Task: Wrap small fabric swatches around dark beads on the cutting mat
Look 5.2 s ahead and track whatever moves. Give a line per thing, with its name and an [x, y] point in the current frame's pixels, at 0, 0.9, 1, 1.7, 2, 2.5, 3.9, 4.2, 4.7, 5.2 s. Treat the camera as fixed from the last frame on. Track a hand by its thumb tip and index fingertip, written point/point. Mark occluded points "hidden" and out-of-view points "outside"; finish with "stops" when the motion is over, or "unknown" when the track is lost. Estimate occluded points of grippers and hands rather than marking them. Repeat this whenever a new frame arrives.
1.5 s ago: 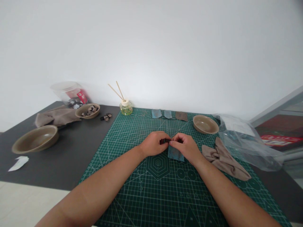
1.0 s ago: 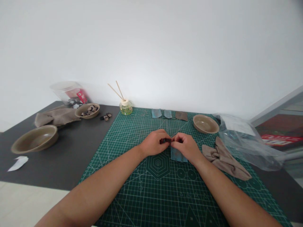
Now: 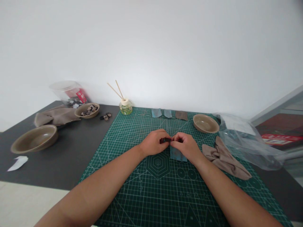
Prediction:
right hand: [171, 142]/[175, 145] [171, 142]/[176, 145] [171, 142]/[176, 145] [174, 143]/[178, 144] [172, 141]/[175, 140] [169, 140]/[169, 142] stops

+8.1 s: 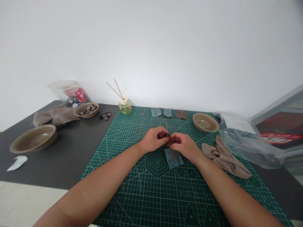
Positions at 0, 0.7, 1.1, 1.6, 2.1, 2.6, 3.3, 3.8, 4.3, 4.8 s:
blue-grey fabric swatch: [174, 158] [174, 158] [174, 158] [174, 158] [174, 158] [174, 158] [179, 151] [178, 149] stops
right hand: [171, 147]/[168, 143] [170, 146]/[168, 143] [171, 147]/[168, 143] [171, 147]/[168, 143] [171, 147]/[168, 143] [171, 147]/[168, 143] [177, 143]/[173, 135] [174, 140]/[174, 133] [172, 140]/[173, 134] [171, 139]/[173, 135]

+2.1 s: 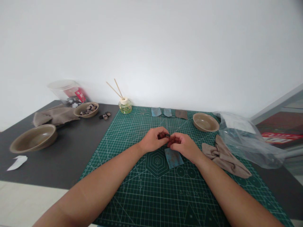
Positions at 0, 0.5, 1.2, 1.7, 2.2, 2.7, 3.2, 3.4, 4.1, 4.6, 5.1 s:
blue-grey fabric swatch: [174, 158] [174, 158] [179, 151] [178, 149] [176, 149] [176, 148] [175, 148] [175, 146] stops
right hand: [171, 147]/[168, 143] [171, 147]/[168, 143] [177, 143]/[173, 135] [174, 140]/[174, 133] [172, 140]/[173, 134] [171, 139]/[173, 134] [170, 139]/[171, 135] stops

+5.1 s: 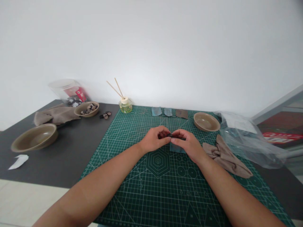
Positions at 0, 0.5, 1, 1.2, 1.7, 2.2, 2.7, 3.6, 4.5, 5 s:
blue-grey fabric swatch: [177, 144] [177, 144] [177, 142] [177, 140] stops

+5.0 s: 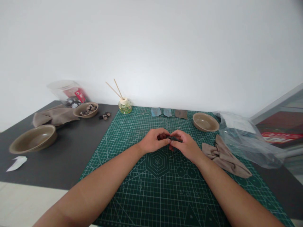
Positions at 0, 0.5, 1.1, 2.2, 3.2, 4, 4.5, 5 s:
left hand: [171, 141]/[171, 138] [171, 141]/[171, 138] [171, 141]/[171, 138] [170, 137]/[165, 136] [168, 136]/[167, 135] [168, 136]/[169, 134] stops

